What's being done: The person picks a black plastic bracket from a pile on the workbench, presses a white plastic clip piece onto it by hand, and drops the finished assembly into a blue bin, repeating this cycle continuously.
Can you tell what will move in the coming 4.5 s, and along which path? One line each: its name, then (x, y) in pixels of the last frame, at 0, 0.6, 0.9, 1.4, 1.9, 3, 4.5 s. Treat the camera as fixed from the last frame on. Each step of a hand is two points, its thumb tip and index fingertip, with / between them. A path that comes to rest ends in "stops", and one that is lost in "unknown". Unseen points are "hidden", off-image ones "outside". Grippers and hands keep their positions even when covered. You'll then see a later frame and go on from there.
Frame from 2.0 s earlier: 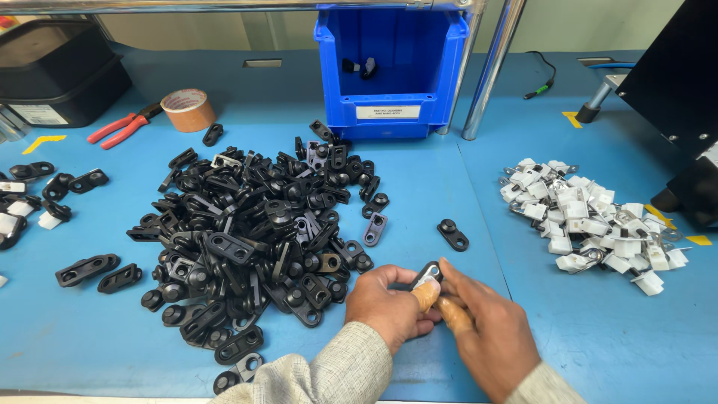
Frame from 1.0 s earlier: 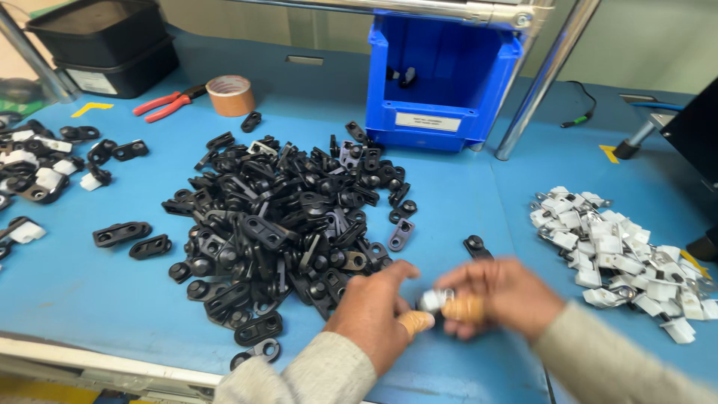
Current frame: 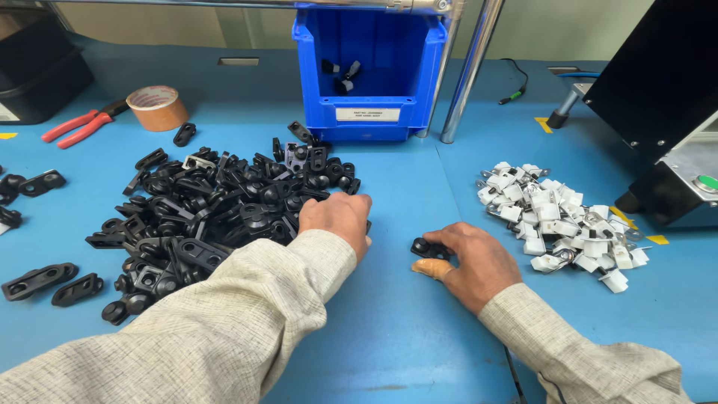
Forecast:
black plastic bracket: (431, 249) (408, 268) (417, 301) (415, 301) (414, 304) (438, 287) (429, 277)
white plastic clip: (549, 263) (550, 263) (551, 264) (541, 272) (431, 266) (442, 267) (436, 263)
left hand: (363, 241)/(355, 223) (409, 262)/(404, 254) (418, 295)/(410, 284) (414, 295)/(403, 287) (412, 295)/(396, 292) (425, 285)/(415, 293) (440, 283)/(416, 293)
right hand: (420, 268)/(426, 238) (480, 246)/(477, 228) (553, 281)/(561, 257) (533, 284)/(545, 255) (433, 277)/(430, 253) (443, 281)/(451, 251) (455, 279)/(434, 253)

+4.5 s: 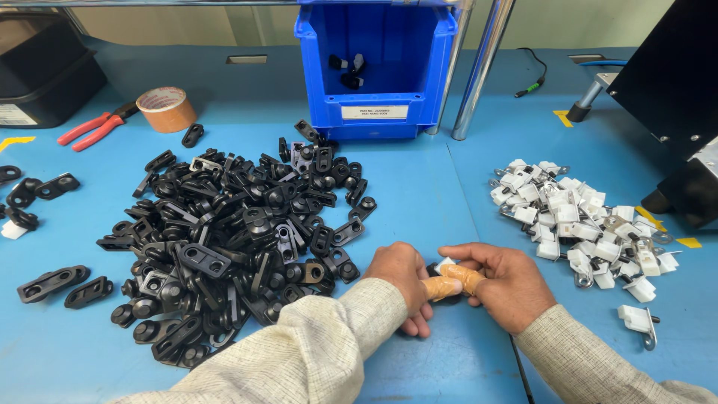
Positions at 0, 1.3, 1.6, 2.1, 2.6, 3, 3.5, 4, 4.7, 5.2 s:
black plastic bracket: (438, 281) (440, 280) (433, 275) (426, 272) (432, 284) (428, 277) (426, 274) (428, 290) (430, 261) (425, 271)
white plastic clip: (445, 266) (447, 265) (443, 270) (429, 267) (429, 279) (420, 270) (421, 272) (428, 292) (430, 266) (426, 271)
left hand: (449, 287)/(424, 297) (437, 283)/(436, 258) (443, 299)/(433, 258) (427, 287)/(425, 251) (435, 298)/(429, 263) (433, 289)/(425, 257) (435, 284)/(419, 264) (445, 297)/(433, 284) (433, 267)/(429, 273) (420, 265)/(424, 280)
right hand: (465, 282)/(444, 255) (453, 274)/(449, 253) (449, 274)/(444, 262) (447, 277)/(443, 280) (458, 286)/(444, 282) (458, 324)/(449, 284) (468, 306)/(449, 286) (456, 284)/(449, 286) (450, 267)/(443, 265) (458, 255)/(439, 270)

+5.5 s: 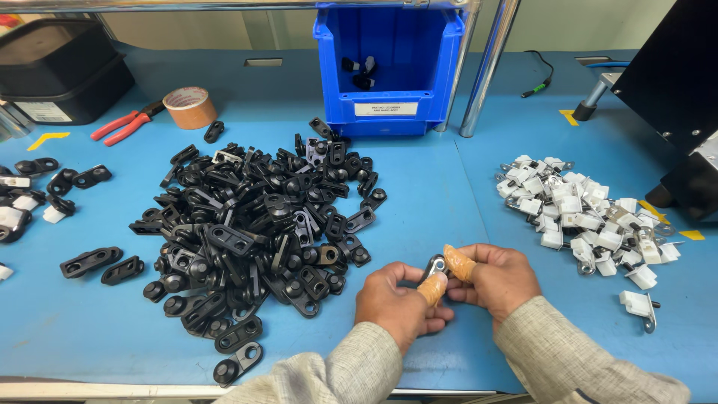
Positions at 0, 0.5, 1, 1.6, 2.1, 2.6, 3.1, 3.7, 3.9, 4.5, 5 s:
black plastic bracket: (433, 273) (436, 278) (431, 273) (429, 266) (419, 258) (410, 251) (373, 76) stops
white plastic clip: (436, 275) (442, 281) (433, 275) (430, 267) (418, 263) (417, 244) (366, 77) stops
black plastic bracket: (359, 221) (359, 221) (359, 221) (359, 221) (359, 221) (359, 221) (359, 221) (368, 214) (372, 211) (380, 205) (426, 268)
white plastic clip: (637, 304) (637, 304) (637, 304) (637, 304) (637, 304) (637, 304) (646, 307) (657, 311) (640, 312) (594, 296) (471, 253)
left hand: (438, 275)/(430, 281) (448, 283)/(433, 288) (435, 283)/(426, 279) (431, 258)/(425, 275) (432, 268)/(423, 262) (424, 265)/(417, 247) (399, 296)/(395, 287) (373, 236)/(362, 212) (363, 233)/(357, 216) (379, 225)/(377, 206) (422, 255)/(410, 258)
right hand: (451, 254)/(448, 259) (456, 259)/(451, 260) (445, 261)/(441, 264) (456, 295)/(447, 273) (447, 270)/(440, 246) (451, 257)/(445, 238) (434, 126)/(438, 101) (624, 308)/(654, 285) (654, 322)/(680, 308) (589, 314)/(603, 277) (460, 272)/(472, 244)

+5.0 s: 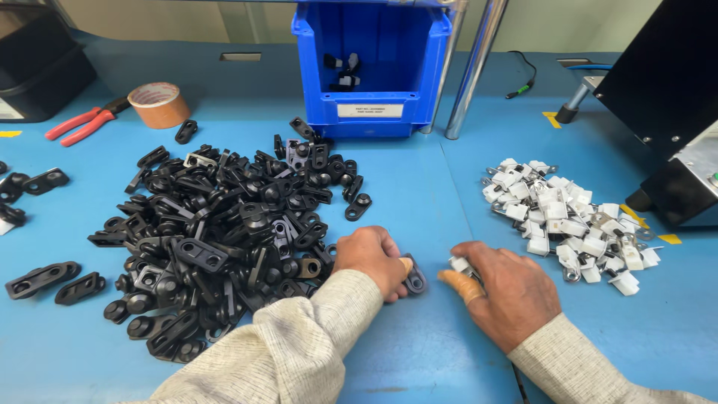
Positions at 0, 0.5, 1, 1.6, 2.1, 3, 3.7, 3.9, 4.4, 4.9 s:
black plastic bracket: (413, 277) (416, 281) (434, 279) hidden hidden (429, 273) (420, 253) (419, 257) (408, 263) (414, 278)
white plastic clip: (461, 266) (452, 264) (443, 258) (432, 260) (429, 257) (432, 249) (433, 241) (432, 246) (411, 258) (412, 271)
left hand: (409, 263)/(396, 265) (410, 268)/(395, 273) (416, 268)/(408, 264) (409, 264)/(415, 273) (415, 256)/(414, 264) (424, 259)/(415, 277) (428, 260)/(421, 238) (422, 270)/(420, 246) (419, 276)/(412, 244) (420, 292)/(414, 256)
right hand: (447, 279)/(459, 250) (462, 277)/(456, 250) (448, 277)/(449, 249) (446, 282)/(435, 255) (428, 271)/(425, 250) (442, 266)/(427, 243) (436, 256)/(430, 231) (436, 257)/(431, 239) (436, 259)/(431, 258) (434, 272)/(426, 271)

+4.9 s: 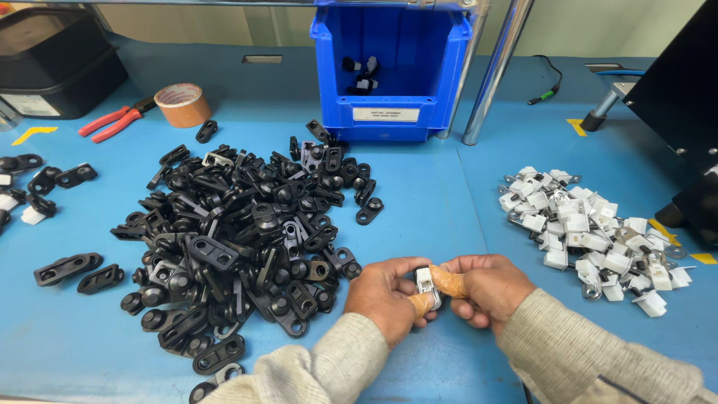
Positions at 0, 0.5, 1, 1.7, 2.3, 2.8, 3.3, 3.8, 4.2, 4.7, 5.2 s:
black plastic bracket: (426, 286) (423, 277) (419, 270) (417, 272) (428, 272) (432, 280) (431, 267) (428, 259) (426, 260) (430, 275) (429, 269)
white plastic clip: (424, 279) (422, 271) (417, 270) (413, 269) (428, 275) (431, 285) (433, 271) (428, 261) (427, 264) (434, 280) (431, 271)
left hand: (431, 300)/(427, 263) (432, 292)/(429, 257) (428, 287)/(422, 261) (418, 288)/(411, 264) (436, 285)/(424, 270) (442, 291)/(429, 288) (427, 270)/(432, 280) (426, 264)/(433, 270) (426, 269)/(428, 269) (435, 281)/(435, 282) (435, 273)/(432, 280)
right hand: (447, 280)/(439, 279) (444, 290)/(443, 280) (445, 283)/(437, 284) (450, 285)/(436, 276) (449, 263)/(438, 259) (454, 267)/(444, 273) (446, 262)/(444, 271) (450, 252)/(439, 267) (450, 275)/(440, 267) (450, 265)/(444, 261) (452, 269)/(443, 261)

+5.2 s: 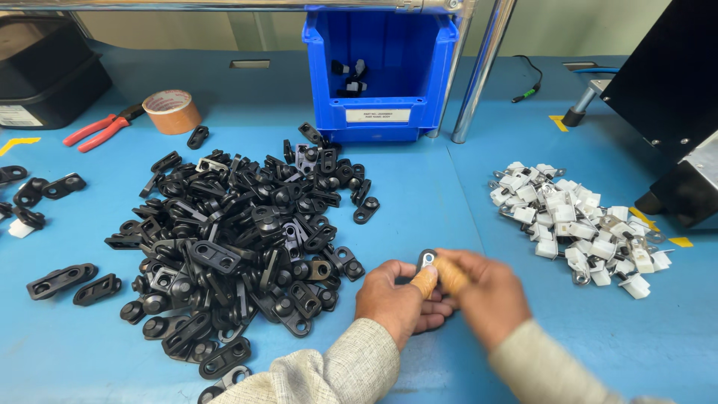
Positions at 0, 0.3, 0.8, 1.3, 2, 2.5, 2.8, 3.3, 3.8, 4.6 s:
black plastic bracket: (427, 265) (424, 264) (424, 268) (390, 72) stops
white plastic clip: (427, 267) (426, 266) (424, 266) (382, 73) stops
black plastic bracket: (366, 210) (366, 210) (366, 210) (366, 210) (370, 208) (407, 259) (398, 268) (406, 281) (437, 287) (415, 278)
white plastic clip: (636, 286) (636, 286) (636, 286) (635, 285) (633, 283) (637, 288) (535, 289) (477, 266) (448, 264) (429, 270)
left hand: (432, 269)/(429, 276) (424, 262)/(425, 278) (424, 284)/(417, 266) (384, 304)/(377, 288) (377, 226)/(360, 190) (400, 265)/(399, 245) (397, 268)/(396, 256) (401, 272)/(392, 266) (426, 275)/(414, 273) (407, 275)/(413, 281)
right hand: (448, 265)/(438, 257) (451, 290)/(443, 263) (445, 277)/(437, 253) (426, 137)/(437, 95) (604, 309)/(634, 294) (640, 300)/(647, 274) (529, 305)/(533, 280) (477, 282)/(475, 253) (449, 281)/(452, 251) (451, 289)/(434, 262)

